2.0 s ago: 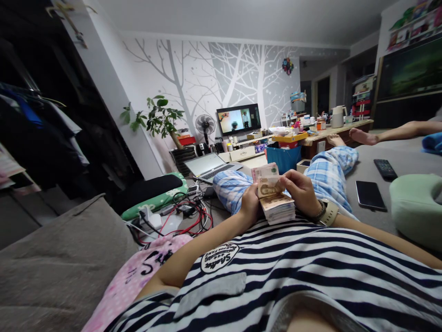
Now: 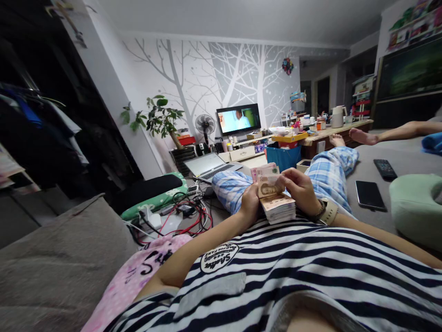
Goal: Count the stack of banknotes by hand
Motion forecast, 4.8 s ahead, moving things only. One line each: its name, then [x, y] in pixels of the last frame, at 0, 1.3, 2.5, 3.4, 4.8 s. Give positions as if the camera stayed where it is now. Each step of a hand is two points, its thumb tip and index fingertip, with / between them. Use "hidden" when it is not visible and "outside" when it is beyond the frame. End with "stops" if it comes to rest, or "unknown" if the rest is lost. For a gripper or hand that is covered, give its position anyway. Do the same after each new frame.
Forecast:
right hand: [279, 176]/[281, 181] [279, 175]/[286, 185] [290, 172]/[280, 185] [282, 176]/[284, 184] [281, 173]/[286, 185]

